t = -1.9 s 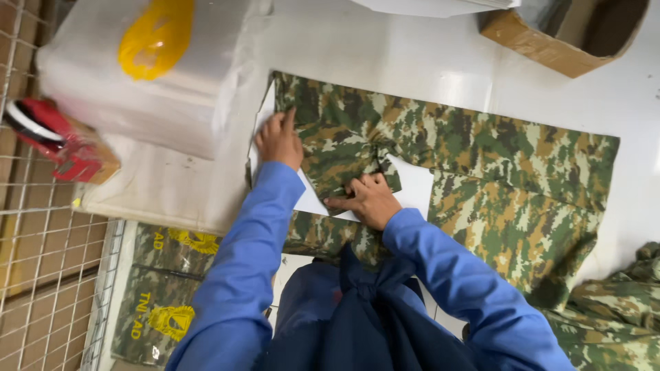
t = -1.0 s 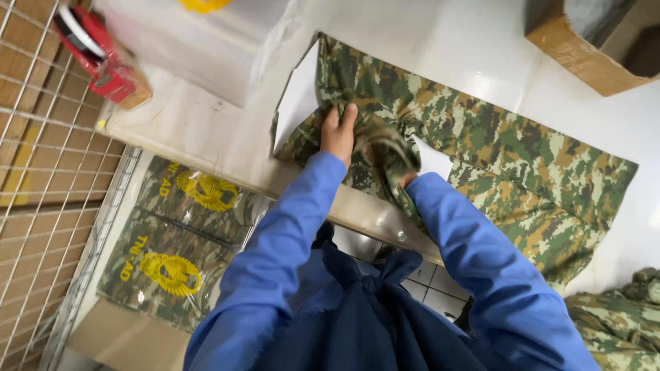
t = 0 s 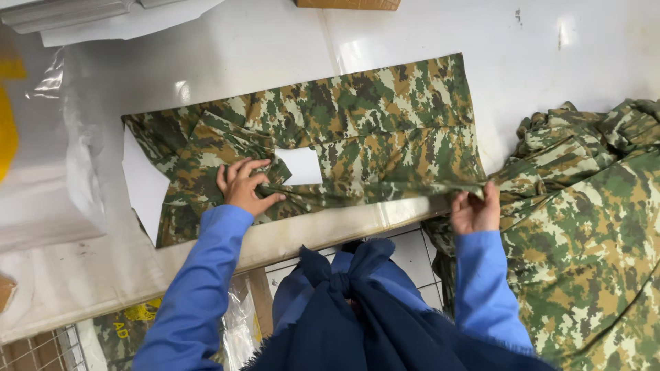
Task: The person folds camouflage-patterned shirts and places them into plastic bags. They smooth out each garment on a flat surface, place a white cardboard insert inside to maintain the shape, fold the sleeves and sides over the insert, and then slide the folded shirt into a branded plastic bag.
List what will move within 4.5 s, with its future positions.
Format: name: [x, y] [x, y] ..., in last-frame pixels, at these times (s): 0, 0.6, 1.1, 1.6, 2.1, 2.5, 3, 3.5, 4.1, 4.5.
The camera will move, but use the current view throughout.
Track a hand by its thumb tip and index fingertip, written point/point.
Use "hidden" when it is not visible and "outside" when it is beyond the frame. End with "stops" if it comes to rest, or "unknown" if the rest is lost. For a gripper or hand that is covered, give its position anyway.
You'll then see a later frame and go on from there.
camouflage T-shirt: [330, 144] [317, 137] [313, 141] [325, 130] [320, 122] [302, 126] [286, 140] [274, 132] [293, 136] [308, 134]
small clear plastic clip: hidden hidden hidden hidden hidden [252, 48] [159, 176] [171, 174] [158, 176] [158, 176]
left hand: [284, 200]/[267, 192] [226, 173]/[212, 160] [179, 171]/[173, 175] [196, 179]/[183, 178] [191, 184]/[181, 188] [189, 179]/[180, 180] [194, 177]/[183, 170] [192, 175]/[177, 167] [248, 177]/[205, 144] [314, 175]/[306, 144]
right hand: [491, 186]/[480, 192] [451, 114]/[458, 94] [175, 183]/[175, 177] [196, 132]/[204, 113] outside [254, 60]/[258, 52] [160, 174]/[160, 173] [164, 168]/[160, 178] [417, 92]/[440, 83] [453, 89]/[445, 83]

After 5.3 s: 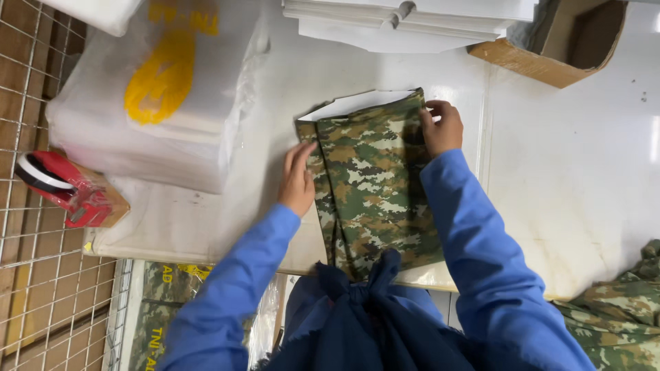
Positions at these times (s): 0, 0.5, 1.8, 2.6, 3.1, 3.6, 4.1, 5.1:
camouflage T-shirt: [371, 185] [366, 183] [394, 169] [460, 179] stops
clear plastic bag with yellow TNI-AD emblem: [160, 88] [160, 88] [160, 88] [171, 90] [171, 89] [261, 124] [281, 143] [301, 145]
left hand: [307, 178]/[317, 152] [324, 112]/[305, 121] [451, 287]/[471, 271] [203, 132]/[199, 138] [191, 117]/[184, 124] [322, 98]/[321, 103] [363, 202]/[355, 194] [364, 193]/[352, 187]
right hand: [421, 113]/[427, 108] [411, 100]/[417, 97] [520, 176]/[508, 172] [429, 195]/[423, 164] [426, 193]/[421, 162] [334, 185]/[341, 163] [379, 183]/[372, 178] [354, 192]/[357, 192]

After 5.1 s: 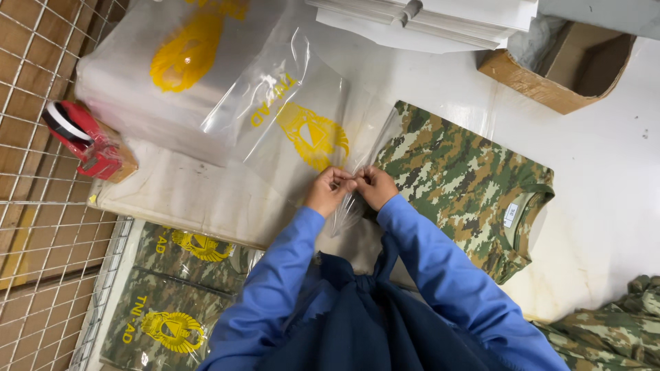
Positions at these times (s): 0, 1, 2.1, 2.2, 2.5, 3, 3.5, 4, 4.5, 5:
camouflage T-shirt: [459, 188] [468, 214] [458, 190] [458, 187] [458, 176] [409, 206] [409, 206] [409, 206] [409, 206] [369, 201]
clear plastic bag with yellow TNI-AD emblem: [307, 134] [334, 98] [344, 98] [343, 96] [334, 102] [331, 95] [408, 116] [380, 104] [369, 176] [363, 202]
left hand: [360, 185]/[350, 179] [350, 160]/[357, 150] [332, 181]/[312, 181] [332, 182]/[317, 184] [349, 194]/[342, 201] [346, 185]/[339, 190] [344, 196]/[338, 199] [325, 184]/[322, 187] [318, 272]/[318, 276] [315, 318]/[316, 310]
right hand: [352, 185]/[354, 186] [489, 153]/[490, 152] [364, 209]/[355, 181] [366, 205]/[357, 176] [359, 200]/[368, 165] [430, 111]/[442, 100] [460, 221]/[467, 222] [447, 191]/[451, 188] [443, 271]/[445, 274] [428, 314]/[440, 319]

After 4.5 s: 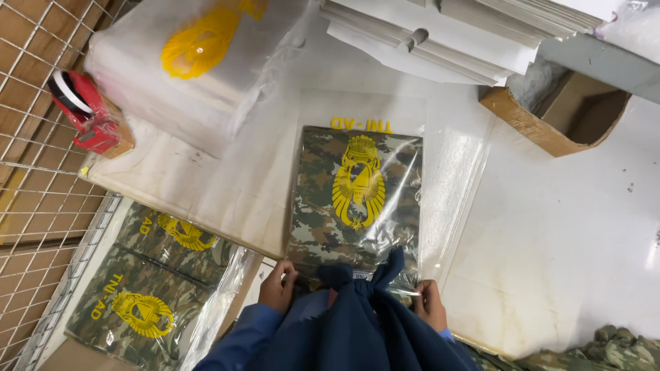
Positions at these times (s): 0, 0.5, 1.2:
camouflage T-shirt: [356, 206] [342, 208] [307, 301]
clear plastic bag with yellow TNI-AD emblem: [359, 185] [351, 210] [360, 210]
left hand: [297, 273]/[296, 276] [286, 318]/[288, 310] [316, 274]/[301, 262]
right hand: [419, 290]/[421, 293] [398, 330]/[409, 337] [447, 266]/[453, 244]

